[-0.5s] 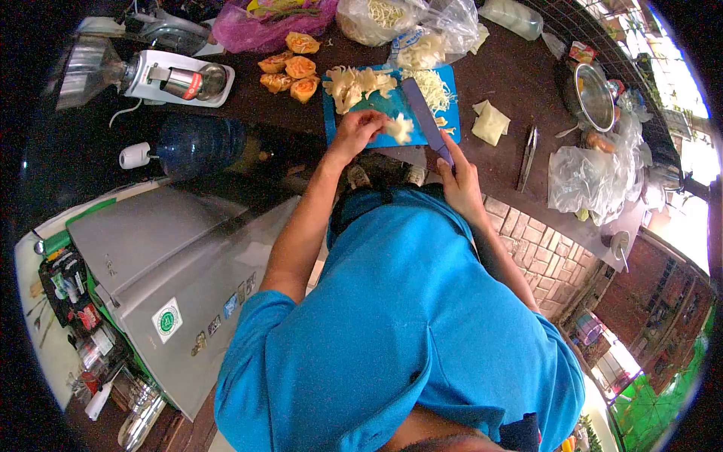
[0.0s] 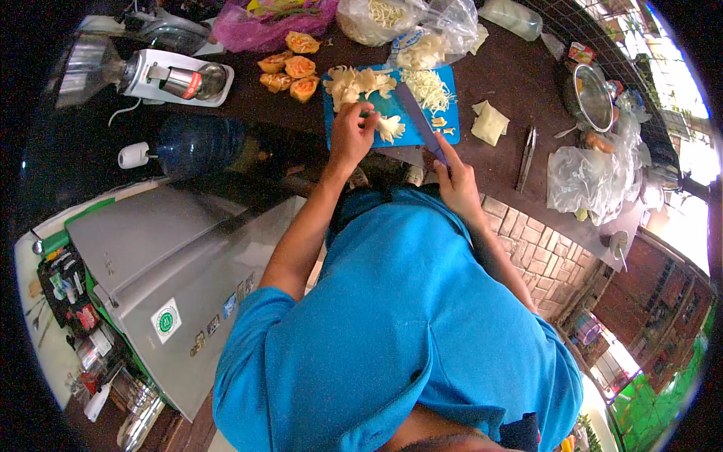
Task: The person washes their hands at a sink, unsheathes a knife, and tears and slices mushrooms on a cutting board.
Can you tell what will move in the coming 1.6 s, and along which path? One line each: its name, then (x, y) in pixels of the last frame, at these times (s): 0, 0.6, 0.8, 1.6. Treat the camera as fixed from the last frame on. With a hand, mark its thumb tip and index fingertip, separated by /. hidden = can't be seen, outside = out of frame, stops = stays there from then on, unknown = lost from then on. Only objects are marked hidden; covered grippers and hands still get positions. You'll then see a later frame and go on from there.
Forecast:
purple kitchen knife: (421, 122) (393, 121) stops
left hand: (378, 115)/(373, 108) (382, 125)/(379, 119) (384, 126)/(382, 117) (387, 128)/(386, 118)
right hand: (438, 165)/(439, 135) (419, 167)/(411, 136) (418, 165)/(412, 135) (419, 170)/(413, 131)

